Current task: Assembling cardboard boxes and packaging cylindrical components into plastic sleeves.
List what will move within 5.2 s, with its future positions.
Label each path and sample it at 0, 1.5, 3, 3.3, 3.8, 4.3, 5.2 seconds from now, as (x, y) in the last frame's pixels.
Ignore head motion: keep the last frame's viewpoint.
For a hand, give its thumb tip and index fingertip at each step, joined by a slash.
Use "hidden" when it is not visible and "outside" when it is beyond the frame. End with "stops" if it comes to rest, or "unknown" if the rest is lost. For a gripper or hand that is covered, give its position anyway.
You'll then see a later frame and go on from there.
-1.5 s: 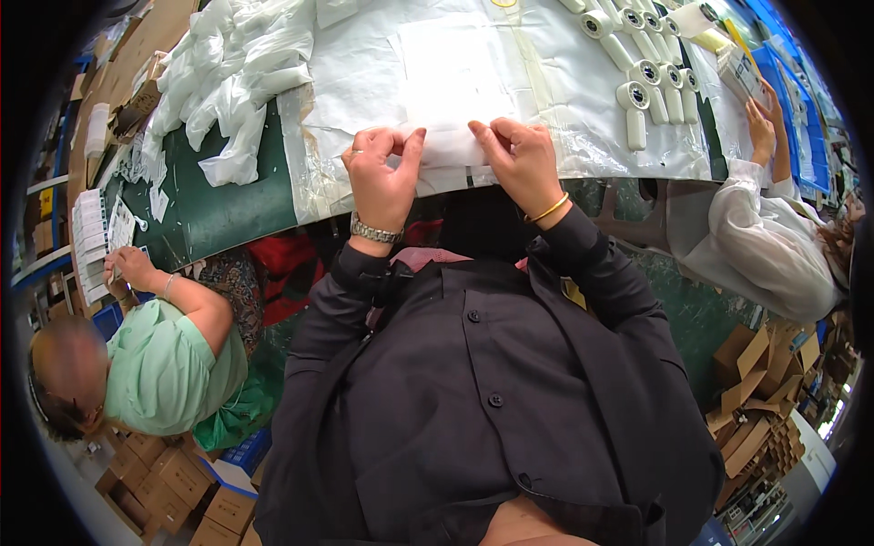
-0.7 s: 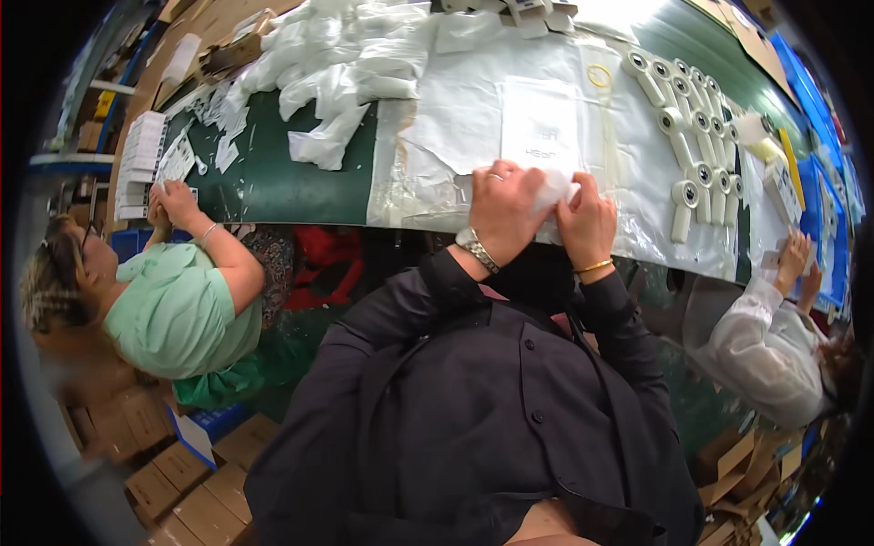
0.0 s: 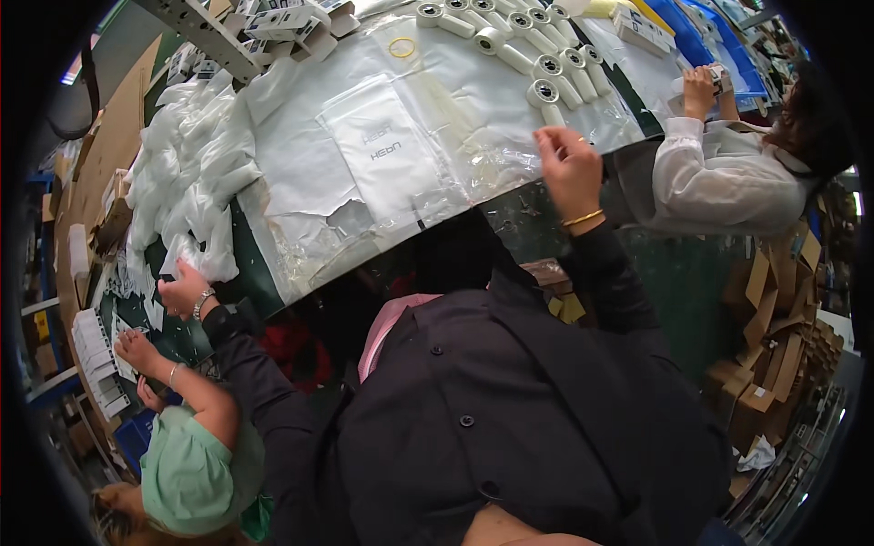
white cylindrical component with round head: (548, 105) (431, 209) (396, 161) (373, 155) (377, 157) (377, 165) (389, 188)
frosted plastic sleeve: (389, 161) (380, 159) (376, 176) (378, 178) (380, 182) (374, 194) (395, 213)
left hand: (180, 256)/(169, 278) (394, 190)/(390, 191) (392, 228)/(402, 226) (384, 237)/(392, 242) (382, 229)/(389, 239) (372, 230)/(379, 242) (380, 252)/(400, 230)
right hand: (534, 139)/(541, 132) (444, 233)/(445, 192) (422, 183)/(418, 151) (475, 219)/(470, 204) (395, 237)/(398, 227) (439, 241)/(447, 236) (461, 217)/(443, 203)

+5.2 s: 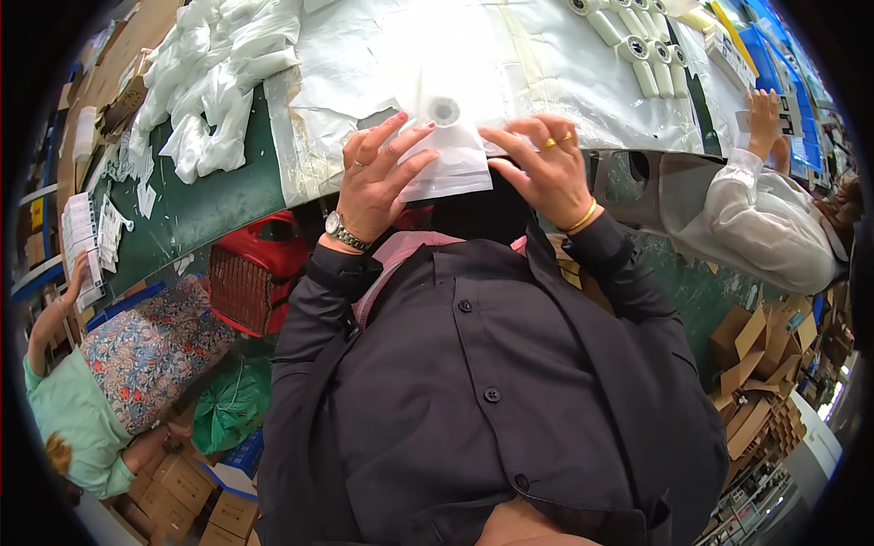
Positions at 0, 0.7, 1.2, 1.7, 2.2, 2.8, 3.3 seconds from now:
white cylindrical component with round head: (438, 98) (434, 119) (435, 112) (405, 98) (198, 124) (204, 99) hidden
frosted plastic sleeve: (442, 120) (434, 121) (435, 114) (404, 98) (198, 124) (204, 99) (194, 125)
white cylindrical component with round head: (597, 20) (597, 20) (597, 20) (597, 20) (597, 20) (598, 19) (540, 50)
left hand: (405, 169)/(436, 149) (412, 118)/(404, 127) (414, 110)/(399, 113) (423, 110)/(388, 81) (246, 126)/(218, 100) (211, 116)/(185, 102) (300, 124)/(282, 106)
right hand: (506, 155)/(493, 132) (459, 107)/(473, 118) (462, 100)/(474, 111) (472, 109)/(469, 99) (488, 114)/(483, 102) (598, 30)/(608, 22) (535, 65)/(551, 51)

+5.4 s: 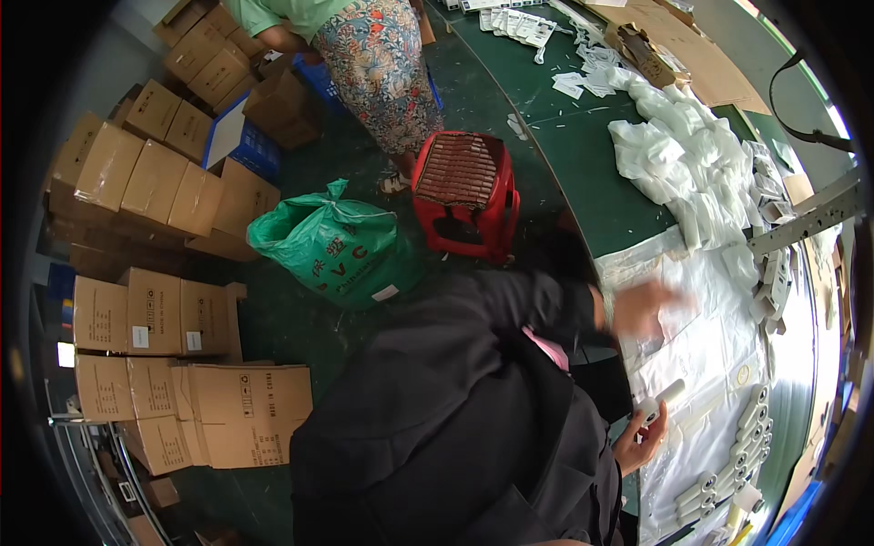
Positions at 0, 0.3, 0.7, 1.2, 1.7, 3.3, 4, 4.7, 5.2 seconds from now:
white cylindrical component with round head: (661, 401) (661, 396) (661, 399) (661, 398) (655, 393) (656, 391) (670, 379) (671, 373) (678, 354)
left hand: (669, 327)/(682, 313) (319, 70)/(306, 73) (214, 145)/(217, 147) (216, 146)/(217, 150) (284, 100)/(291, 97) (664, 365)/(663, 358) (665, 384)/(658, 379) (642, 383)/(633, 391) (653, 359)/(645, 359)
right hand: (645, 413)/(667, 403) (646, 406)/(665, 394) (646, 410)/(665, 399) (646, 408)/(666, 397) (634, 404)/(657, 392) (628, 413)/(651, 397) (660, 387)/(678, 382) (675, 381)/(694, 372) (646, 398)/(658, 396)

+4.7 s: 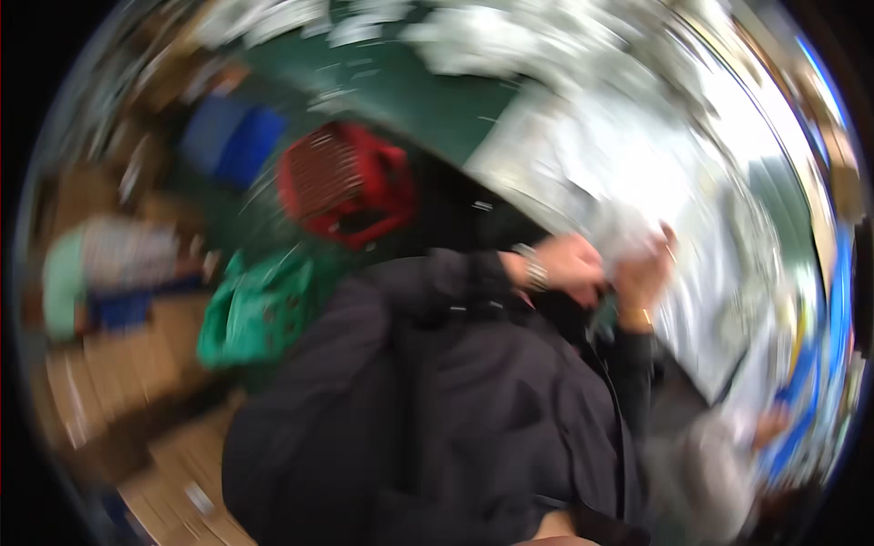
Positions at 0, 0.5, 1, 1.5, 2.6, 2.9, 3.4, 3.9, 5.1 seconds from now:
white cylindrical component with round head: (628, 243) (625, 222) (637, 213) (628, 222) (615, 235) (618, 213) (625, 212) stops
frosted plastic sleeve: (631, 225) (627, 223) (621, 222) (622, 233) (616, 241) (618, 218) stops
left hand: (602, 274)/(599, 285) (600, 241)/(594, 245) (575, 247)/(568, 248) (573, 249)/(567, 248) (565, 261)/(565, 263) (574, 249)/(566, 248) (515, 179)/(508, 186) (486, 170)/(482, 180) (489, 171)/(483, 182)
right hand: (638, 246)/(652, 227) (617, 283)/(629, 272) (623, 234)/(646, 222) (626, 289)/(630, 275) (639, 265)/(643, 251) (634, 218)/(633, 197) (658, 268)/(661, 255) (668, 270)/(659, 261) (667, 274)/(655, 271)

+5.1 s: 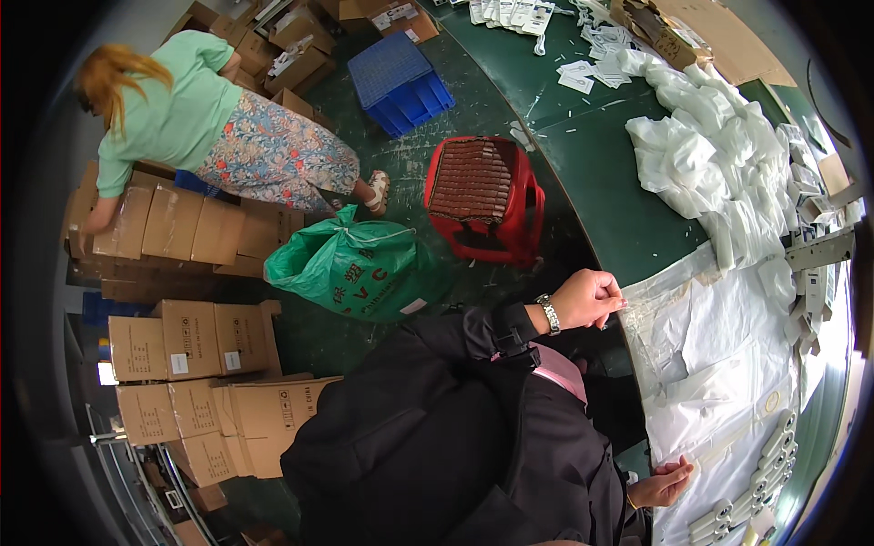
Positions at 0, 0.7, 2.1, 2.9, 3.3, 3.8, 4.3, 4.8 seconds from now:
left hand: (626, 304)/(616, 308) (628, 298)/(615, 303) (455, 97)/(459, 95) (657, 408)/(641, 406) (690, 386)/(674, 382) (660, 409)/(647, 404) (648, 411)/(641, 410) (652, 407)/(643, 409)
right hand: (690, 467)/(683, 457) (688, 471)/(680, 462) (679, 463)/(676, 454) (661, 454)/(670, 449) (653, 455)/(663, 450) (657, 463)/(664, 455) (651, 445)/(655, 447) (642, 430)/(647, 433)

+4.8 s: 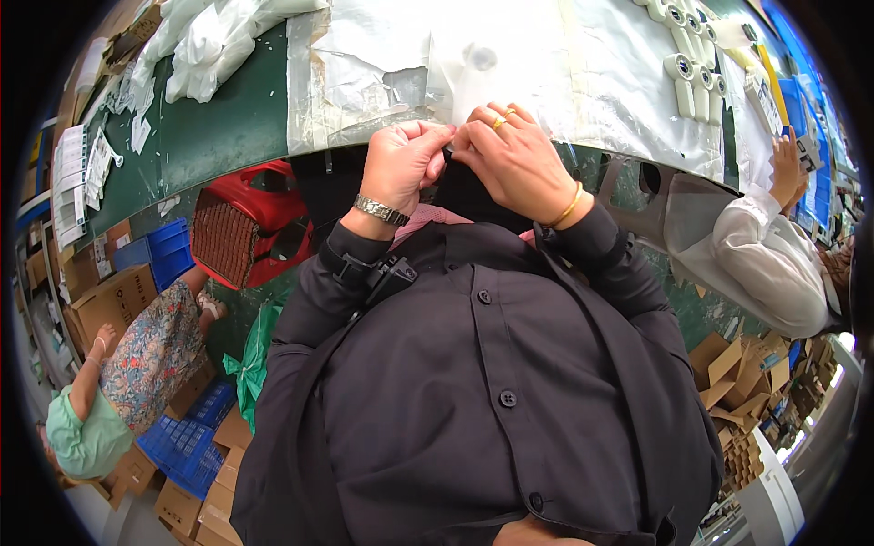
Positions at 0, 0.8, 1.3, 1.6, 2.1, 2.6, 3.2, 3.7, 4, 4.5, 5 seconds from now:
white cylindrical component with round head: (482, 52) (488, 48) (470, 30) (404, 33) (442, 13) (459, 40) (457, 49) (458, 50) (455, 54) (450, 62) (453, 92)
frosted plastic sleeve: (482, 74) (484, 70) (457, 58) (389, 56) (427, 33) (457, 69) (459, 70) (459, 73) (452, 77) (448, 87) (451, 95)
left hand: (448, 125)/(450, 136) (452, 136)/(445, 139) (446, 148)/(438, 151) (336, 75)/(316, 62) (375, 74)/(367, 92) (425, 139)/(424, 145) (420, 125)/(421, 142) (418, 121)/(419, 134) (396, 129)/(397, 135) (418, 122)/(429, 105) (424, 79)/(412, 82)
right hand: (468, 147)/(474, 141) (460, 17)/(448, 7) (460, 5)/outside (385, 95)/(434, 53) (460, 82)/(468, 62) (516, 128)/(521, 115) (436, 142)/(445, 135) (446, 140)/(454, 133) (581, 108)/(583, 105) (491, 129)/(478, 111) (479, 79)/(490, 89)

